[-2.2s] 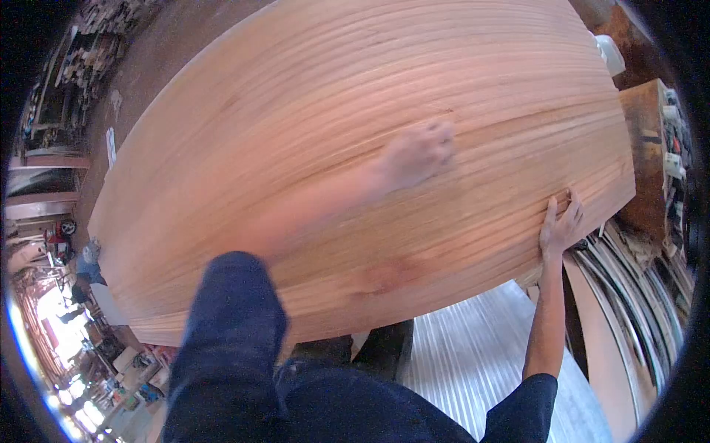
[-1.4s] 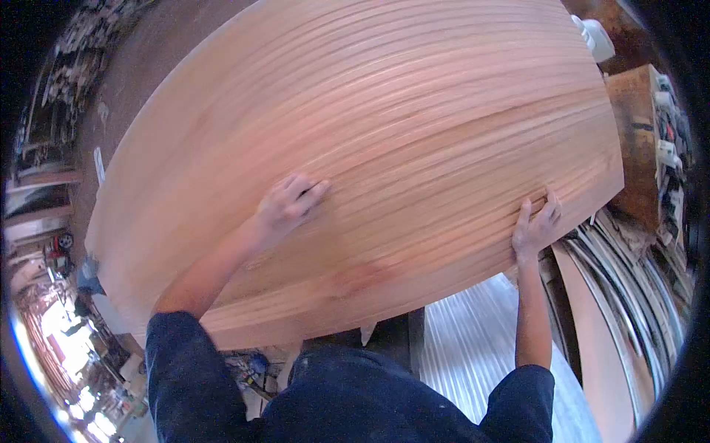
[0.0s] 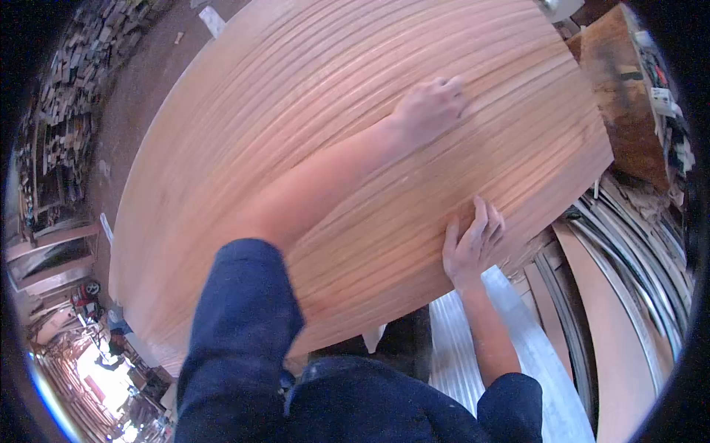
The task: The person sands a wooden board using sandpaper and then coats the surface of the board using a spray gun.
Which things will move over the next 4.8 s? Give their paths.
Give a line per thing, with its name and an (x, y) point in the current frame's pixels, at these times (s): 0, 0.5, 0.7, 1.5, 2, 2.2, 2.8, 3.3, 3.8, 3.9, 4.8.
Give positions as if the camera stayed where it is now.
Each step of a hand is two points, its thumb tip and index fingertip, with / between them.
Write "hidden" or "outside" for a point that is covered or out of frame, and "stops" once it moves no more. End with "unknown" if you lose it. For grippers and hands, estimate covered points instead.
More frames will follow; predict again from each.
folded reddish-brown sandpaper: (455, 93) (474, 81) (528, 50) (423, 198) (310, 329) (254, 368) (244, 413) (205, 397) (149, 358) stops
left hand: (440, 119)/(445, 109) (476, 101)/(488, 91) (528, 75)/(530, 68) (652, 159)/(654, 157) (316, 330)/(315, 318) (257, 368)/(255, 358) (234, 411)/(236, 407) (199, 395)/(201, 391) (160, 363)/(158, 361) (159, 361)/(157, 360) (155, 358)/(161, 357)
right hand: (455, 219)/(479, 197) (548, 180)/(574, 165) (547, 181)/(571, 167) (558, 180)/(577, 168) (545, 174)/(564, 161) (459, 200)/(483, 175) (203, 394)/(195, 387) (194, 401)/(188, 391) (149, 360)/(148, 356) (148, 354)/(148, 351) (153, 354)/(151, 354)

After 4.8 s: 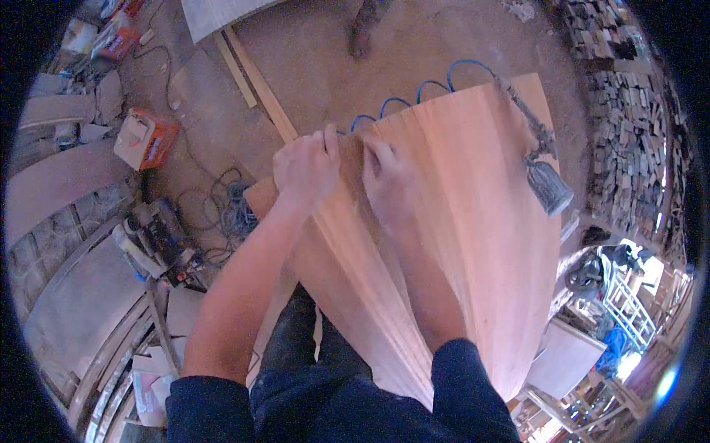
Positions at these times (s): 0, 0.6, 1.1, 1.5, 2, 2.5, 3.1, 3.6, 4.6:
folded reddish-brown sandpaper: (371, 157) (348, 161) (364, 194) (361, 184) (391, 238) (383, 215) (368, 204) (436, 354) (452, 325)
left hand: (331, 130)/(322, 150) (331, 133)/(321, 148) (318, 133)/(313, 136) (282, 167)/(268, 148) (293, 166)/(282, 161) (288, 162)/(275, 156) (275, 154)/(260, 143) (269, 152)/(252, 141) (270, 143)/(254, 133)
right hand: (368, 151)/(365, 138) (348, 161)/(346, 143) (368, 192)/(364, 177) (368, 198)/(360, 182) (353, 214)/(355, 195) (351, 197)/(356, 186) (340, 194)/(340, 186) (433, 349)/(438, 344) (440, 326)/(448, 317)

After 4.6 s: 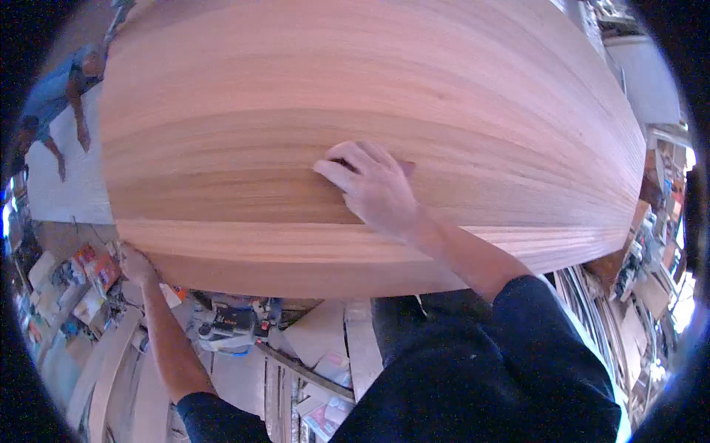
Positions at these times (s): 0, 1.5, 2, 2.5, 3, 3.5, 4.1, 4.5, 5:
folded reddish-brown sandpaper: (361, 166) (230, 176) (186, 147) (170, 152) (186, 146) (116, 157) (105, 159) (128, 146) (144, 153)
right hand: (346, 186)/(317, 171) (228, 169)/(208, 171) (179, 140)/(168, 143) (163, 150)/(155, 151) (182, 146)/(173, 148) (124, 154)/(112, 155) (106, 157)/(97, 161) (134, 154)/(128, 147) (144, 154)/(138, 150)

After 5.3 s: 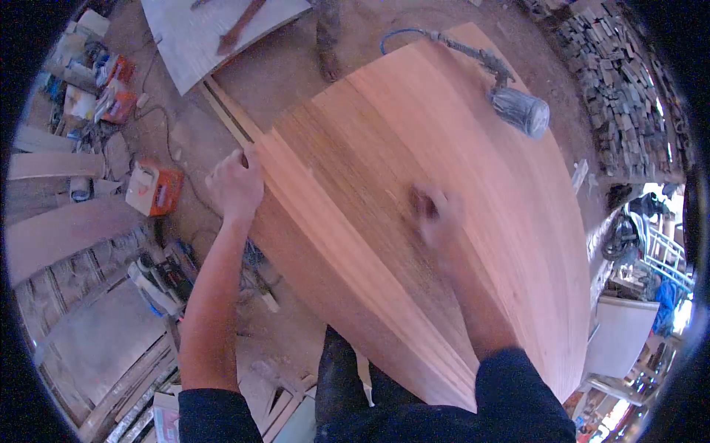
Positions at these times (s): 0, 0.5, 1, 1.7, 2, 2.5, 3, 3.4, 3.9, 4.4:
folded reddish-brown sandpaper: (423, 203) (378, 142) (387, 156) (397, 171) (459, 258) (444, 234) (441, 228) (487, 299) (311, 86) (475, 245)
left hand: (249, 147)/(245, 163) (249, 148)/(244, 160) (249, 148)/(245, 159) (251, 146)/(246, 157) (251, 149)/(242, 150) (253, 150)/(238, 149) (248, 148)/(240, 148) (239, 151)/(229, 155) (256, 113)/(259, 103) (477, 251)/(476, 247)
right hand: (416, 196)/(412, 185) (373, 138)/(373, 129) (385, 158)/(385, 143) (397, 180)/(396, 164) (451, 261)/(453, 241) (438, 233)/(440, 221) (417, 200)/(420, 193) (477, 298)/(481, 290) (277, 64)/(287, 48) (477, 344)/(488, 339)

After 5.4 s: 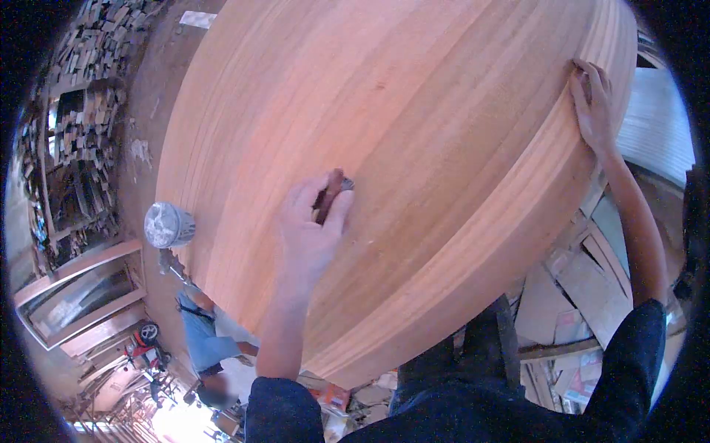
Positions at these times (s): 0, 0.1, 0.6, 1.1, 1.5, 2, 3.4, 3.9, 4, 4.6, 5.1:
folded reddish-brown sandpaper: (331, 194) (348, 199) (357, 197) (426, 130) (464, 88) (471, 72) (424, 123) (363, 170) (361, 171) (433, 70) (335, 205)
left hand: (344, 196)/(332, 183) (360, 197)/(344, 182) (365, 195)/(359, 180) (409, 144)/(411, 131) (453, 101)/(449, 94) (468, 88)/(465, 76) (432, 126)/(438, 113) (367, 173)/(375, 159) (369, 173)/(375, 158) (420, 85)/(431, 74) (336, 207)/(341, 199)
right hand: (575, 76)/(577, 60) (576, 78)/(578, 61) (575, 79)/(578, 61) (578, 78)/(579, 61) (577, 80)/(579, 60) (578, 81)/(579, 60) (573, 92)/(577, 62) (543, 83)/(544, 61) (542, 83)/(542, 64) (530, 86)/(528, 66) (525, 84)/(525, 63)

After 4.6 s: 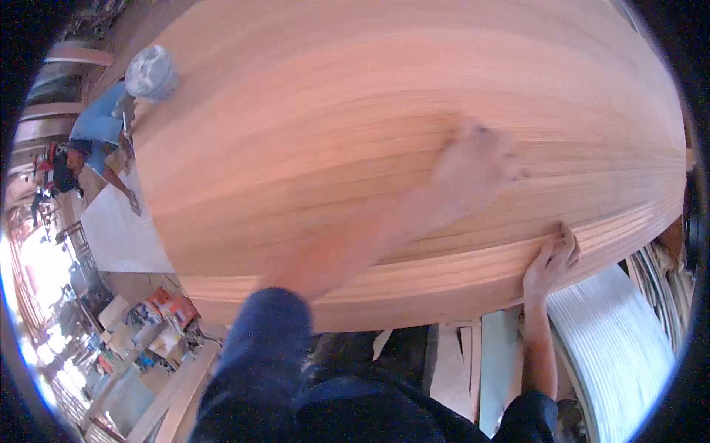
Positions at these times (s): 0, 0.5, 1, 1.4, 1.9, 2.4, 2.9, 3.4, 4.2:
folded reddish-brown sandpaper: (513, 169) (338, 193) (318, 202) (500, 183) (527, 195) (641, 188) (632, 211) (660, 200) (477, 232)
left hand: (494, 170)/(507, 168) (336, 196)/(347, 192) (330, 204)/(331, 197) (486, 191)/(500, 186) (523, 192)/(532, 191) (641, 188)/(640, 188) (630, 210)/(635, 211) (659, 205)/(657, 198) (476, 236)/(488, 233)
right hand: (550, 239)/(563, 226) (549, 235)/(562, 222) (553, 242)/(568, 230) (559, 248)/(575, 237) (552, 259)/(574, 243) (531, 297)/(546, 282) (529, 324)/(545, 303) (518, 325)/(530, 297) (539, 295)/(553, 284)

